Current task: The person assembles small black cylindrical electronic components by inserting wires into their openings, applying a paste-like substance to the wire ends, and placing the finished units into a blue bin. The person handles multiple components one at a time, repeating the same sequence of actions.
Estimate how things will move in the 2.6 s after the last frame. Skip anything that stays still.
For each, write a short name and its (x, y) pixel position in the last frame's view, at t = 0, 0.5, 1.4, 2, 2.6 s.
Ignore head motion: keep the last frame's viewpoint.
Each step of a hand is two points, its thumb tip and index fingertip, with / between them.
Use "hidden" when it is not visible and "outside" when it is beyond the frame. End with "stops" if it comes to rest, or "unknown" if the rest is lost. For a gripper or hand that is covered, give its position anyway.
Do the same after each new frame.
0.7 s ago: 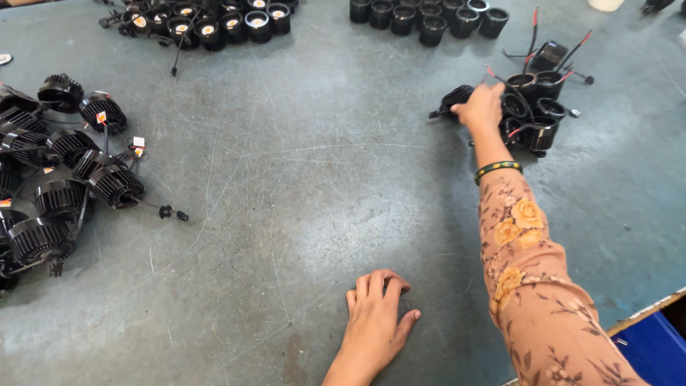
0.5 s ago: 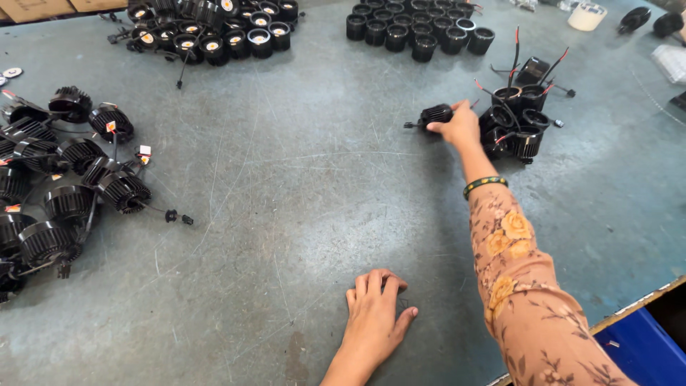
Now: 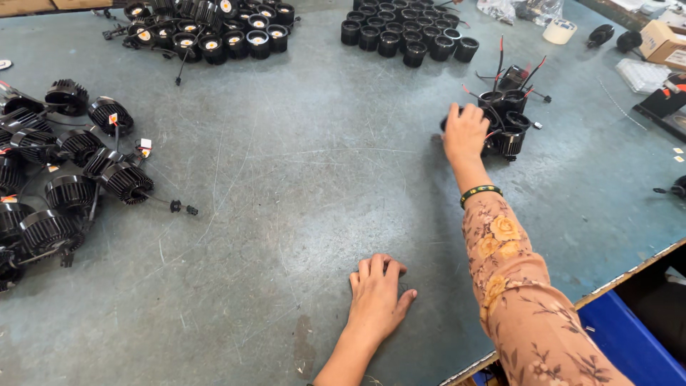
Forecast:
black ribbed cylindrical component with wires: (451, 124) (472, 127) (490, 142) hidden hidden
left hand: (414, 295)/(403, 270) (410, 298)/(400, 273) (404, 295)/(395, 273) (337, 322)/(330, 317) outside
right hand: (443, 131)/(454, 104) (459, 151)/(453, 132) (570, 250)/(560, 203) outside outside

